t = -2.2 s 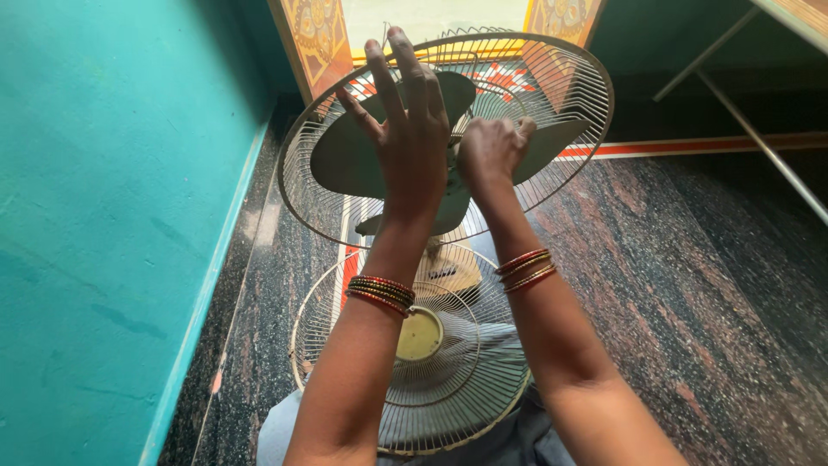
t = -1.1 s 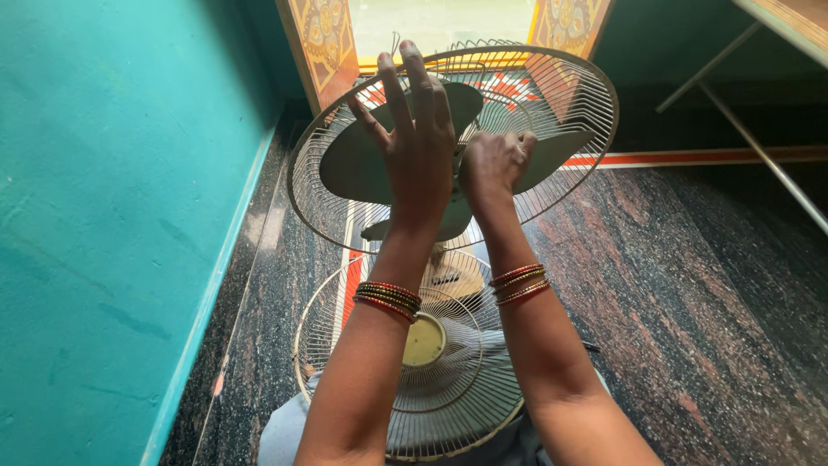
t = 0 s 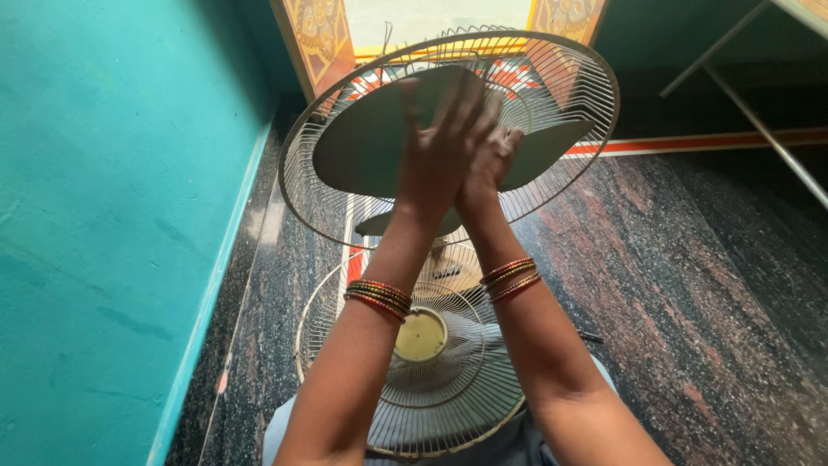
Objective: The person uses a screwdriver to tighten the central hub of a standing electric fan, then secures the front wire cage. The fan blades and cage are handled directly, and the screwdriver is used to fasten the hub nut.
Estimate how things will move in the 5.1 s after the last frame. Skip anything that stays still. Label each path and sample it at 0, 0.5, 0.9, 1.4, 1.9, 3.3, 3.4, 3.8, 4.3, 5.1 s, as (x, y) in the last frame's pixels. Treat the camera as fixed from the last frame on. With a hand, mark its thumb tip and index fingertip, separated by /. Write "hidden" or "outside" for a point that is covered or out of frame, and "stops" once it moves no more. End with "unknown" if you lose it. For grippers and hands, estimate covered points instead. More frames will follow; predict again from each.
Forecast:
left hand: (441, 120)/(489, 83) (490, 114)/(488, 85) (482, 120)/(489, 90) (483, 116)/(490, 87) (502, 133)/(474, 120) (489, 132)/(476, 126) (487, 135)/(475, 132) (487, 135)/(475, 130) (472, 126)/(465, 134) (485, 128)/(474, 128)
right hand: (446, 127)/(466, 113) (456, 144)/(465, 141) (462, 148)/(469, 150) (462, 145)/(469, 152) (459, 156)/(469, 163) stops

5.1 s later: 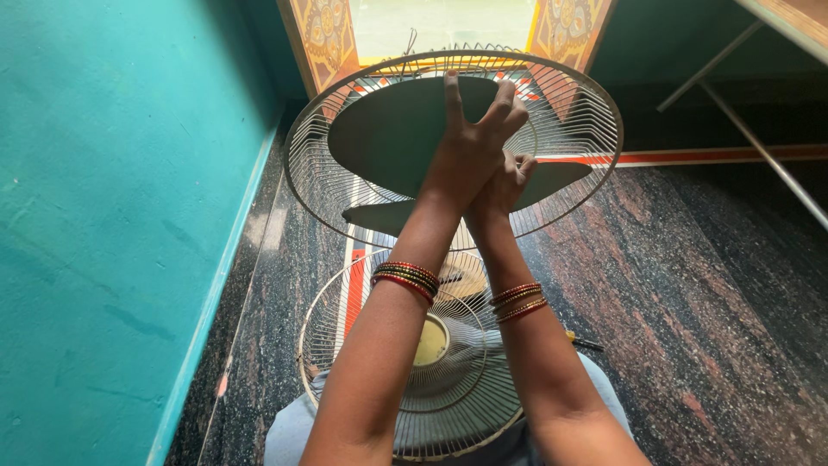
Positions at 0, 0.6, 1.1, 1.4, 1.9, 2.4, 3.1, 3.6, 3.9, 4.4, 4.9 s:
left hand: (493, 135)/(482, 136) (498, 138)/(483, 137) (487, 138)/(482, 137) (485, 135)/(480, 130) (486, 135)/(480, 134) (492, 137)/(483, 129) (495, 136)/(482, 132) (488, 142)/(480, 142) (484, 140)/(481, 142) (494, 135)/(485, 124) (491, 135)/(487, 119)

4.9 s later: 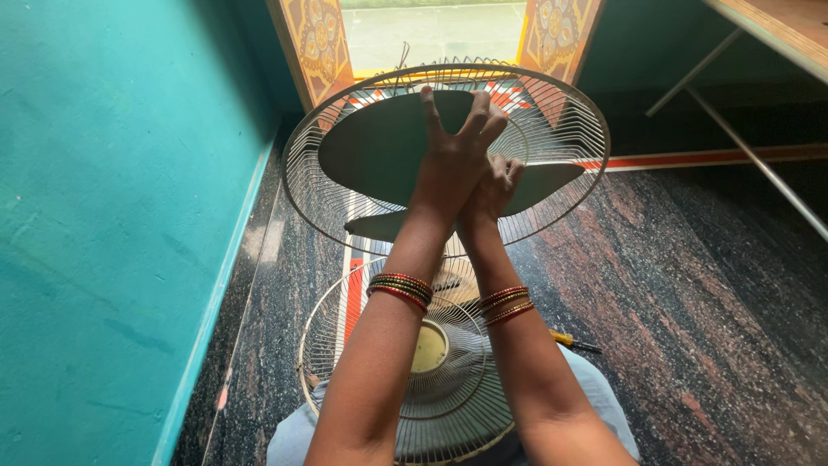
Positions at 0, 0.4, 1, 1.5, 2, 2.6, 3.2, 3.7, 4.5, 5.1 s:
left hand: (483, 141)/(479, 126) (483, 144)/(478, 131) (482, 142)/(477, 131) (484, 142)/(479, 127) (483, 143)/(477, 134) (476, 140)/(470, 138) (460, 142)/(454, 144) (423, 165)/(408, 161) (515, 103)/(524, 47) (518, 144)/(511, 54)
right hand: (461, 160)/(468, 164) (460, 157)/(467, 165) (457, 160)/(467, 164) (458, 160)/(468, 165) (461, 158)/(469, 165) (458, 164)/(471, 164) (453, 161)/(463, 161) (501, 118)/(526, 112) (560, 69)/(563, 66) (548, 65)/(545, 58)

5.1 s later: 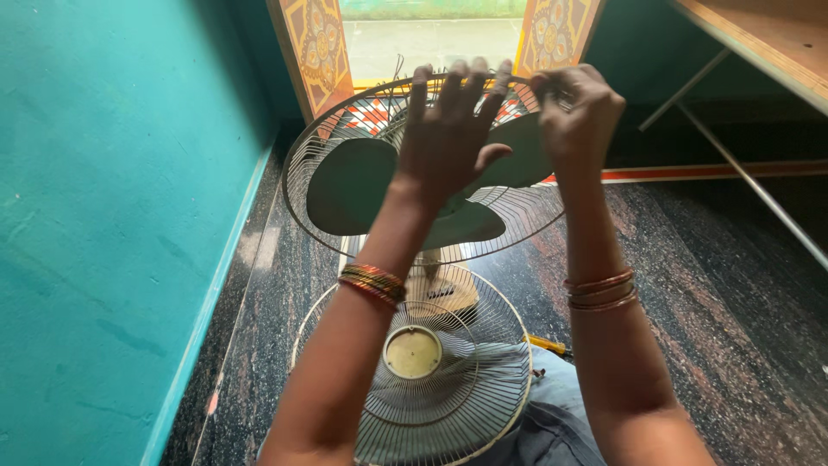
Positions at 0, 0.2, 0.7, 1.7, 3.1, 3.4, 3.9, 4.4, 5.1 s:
left hand: (511, 154)/(503, 65) (459, 107)/(417, 41) (351, 107)/(357, 87) (351, 109)/(356, 90) (388, 91)/(389, 72) (385, 98)/(391, 78) (381, 99)/(393, 77) (383, 100)/(394, 81) (376, 103)/(389, 84)
right hand: (540, 77)/(537, 69) (468, 74)/(468, 59) (415, 78)/(406, 76) (410, 78)/(404, 78) (410, 81)/(405, 78) (408, 84)/(403, 78) (470, 69)/(469, 72) (470, 75)/(469, 69) (470, 78)/(467, 57)

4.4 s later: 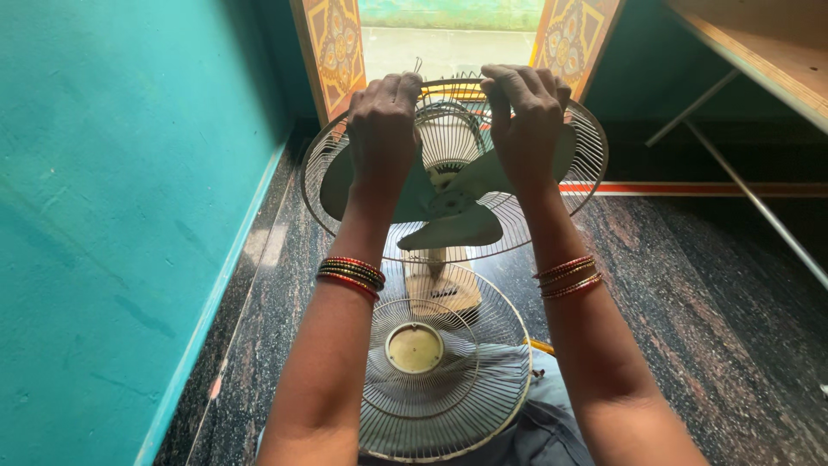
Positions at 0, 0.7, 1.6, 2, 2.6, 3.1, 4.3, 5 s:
left hand: (404, 98)/(415, 81) (397, 100)/(410, 83) (455, 172)/(459, 126) (442, 218)/(463, 183) (435, 220)/(452, 188) (438, 236)/(454, 193) (451, 247)/(453, 198) (451, 248)/(450, 195)
right hand: (487, 78)/(486, 72) (487, 81)/(485, 61) (466, 210)/(470, 204) (470, 215)/(473, 209) (476, 201)/(480, 201) (474, 188)/(479, 191) (478, 186)/(481, 187) (475, 185)/(471, 184)

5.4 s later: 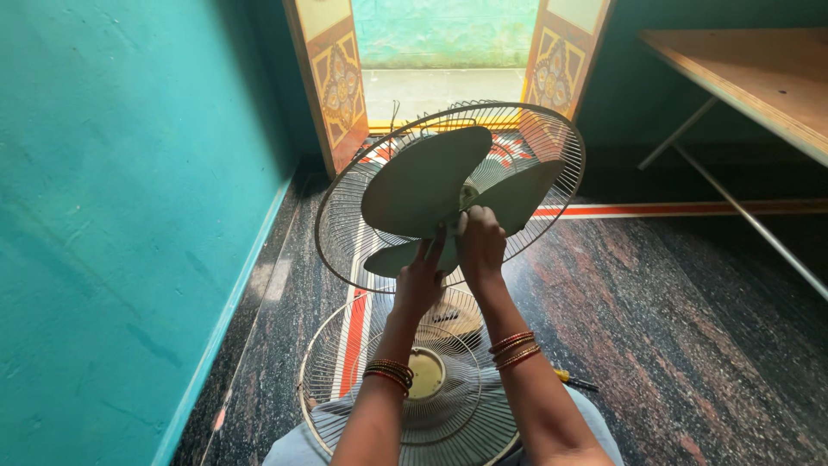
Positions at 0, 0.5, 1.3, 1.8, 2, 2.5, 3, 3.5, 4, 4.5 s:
right hand: (463, 213)/(470, 220) (463, 214)/(459, 215) (455, 216)/(452, 216) (453, 218)/(459, 223) (451, 223)/(457, 228) (454, 219)/(458, 217) (452, 221)/(454, 222) (454, 220)/(458, 222) stops

